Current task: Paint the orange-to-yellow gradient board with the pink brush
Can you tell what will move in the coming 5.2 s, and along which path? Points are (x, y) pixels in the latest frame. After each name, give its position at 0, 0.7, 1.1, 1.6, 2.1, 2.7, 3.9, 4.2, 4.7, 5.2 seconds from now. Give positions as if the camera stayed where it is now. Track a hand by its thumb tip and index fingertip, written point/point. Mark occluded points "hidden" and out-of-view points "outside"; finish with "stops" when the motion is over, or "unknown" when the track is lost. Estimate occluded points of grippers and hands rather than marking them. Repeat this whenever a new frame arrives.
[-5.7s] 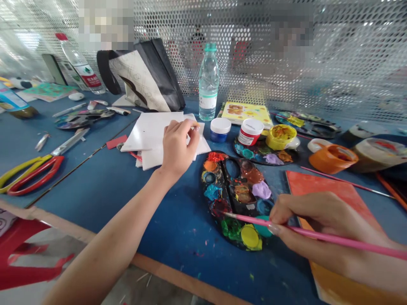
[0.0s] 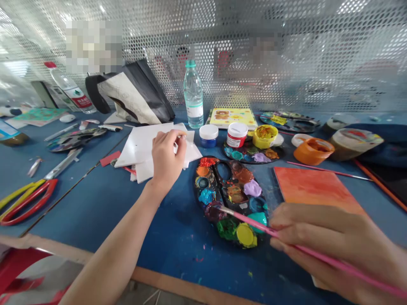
pink paintbrush: (312, 252) (310, 253) (309, 250) (330, 238) (310, 262) (354, 291) (302, 272) (317, 263) (294, 200) (319, 247)
right hand: (277, 237)/(278, 258) (261, 231)/(284, 255) (266, 237)/(278, 258) (273, 225)/(287, 243) (267, 246)/(274, 259) (293, 261)/(298, 278) (265, 247)/(268, 268) (268, 244)/(292, 268) (256, 202)/(278, 213) (264, 228)/(281, 251)

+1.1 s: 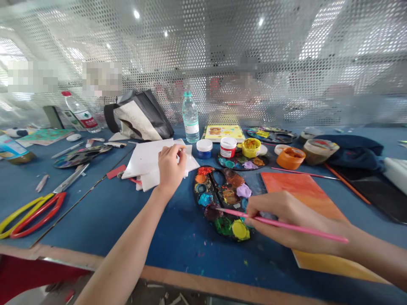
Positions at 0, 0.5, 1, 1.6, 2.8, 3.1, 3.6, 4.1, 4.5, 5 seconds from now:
pink paintbrush: (281, 225) (293, 213) (284, 235) (310, 248) (280, 245) (286, 232) (269, 190) (286, 219) (279, 227) (280, 218)
right hand: (252, 220)/(262, 235) (256, 210)/(266, 222) (253, 227)/(261, 240) (271, 234)/(277, 248) (253, 230)/(257, 247) (253, 224)/(270, 239) (244, 195)/(259, 201) (250, 213)/(262, 228) (251, 218)/(266, 233) (253, 212)/(263, 227)

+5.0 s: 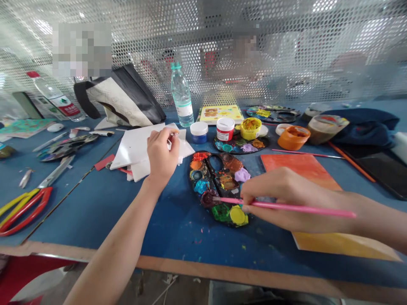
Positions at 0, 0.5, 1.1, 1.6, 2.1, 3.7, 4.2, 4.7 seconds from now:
pink paintbrush: (282, 207) (287, 182) (272, 185) (280, 186) (282, 185) hidden (286, 190) (291, 167)
right hand: (252, 200)/(262, 217) (245, 189)/(259, 199) (245, 185)/(263, 193) (247, 186)/(263, 192) (246, 186)/(267, 191) unknown

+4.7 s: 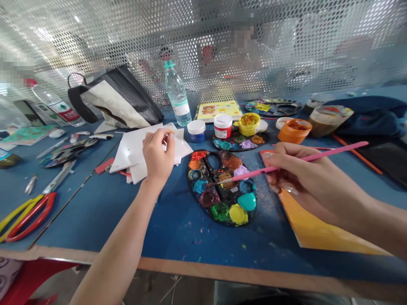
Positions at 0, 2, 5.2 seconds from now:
pink paintbrush: (287, 164) (362, 141) hidden
left hand: (169, 137)/(174, 136) (168, 135)/(173, 139) (180, 138)/(179, 139)
right hand: (259, 156)/(282, 172) (344, 120)/(352, 141) unknown

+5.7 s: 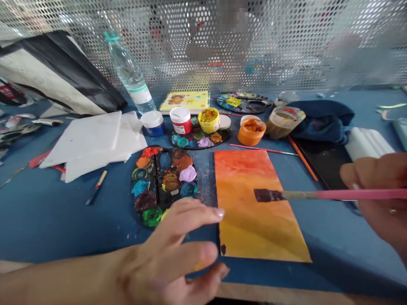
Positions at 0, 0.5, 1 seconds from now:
pink paintbrush: hidden (312, 247) (297, 243)
left hand: (207, 262)/(213, 247) (217, 255)/(243, 227) (211, 254)/(239, 226)

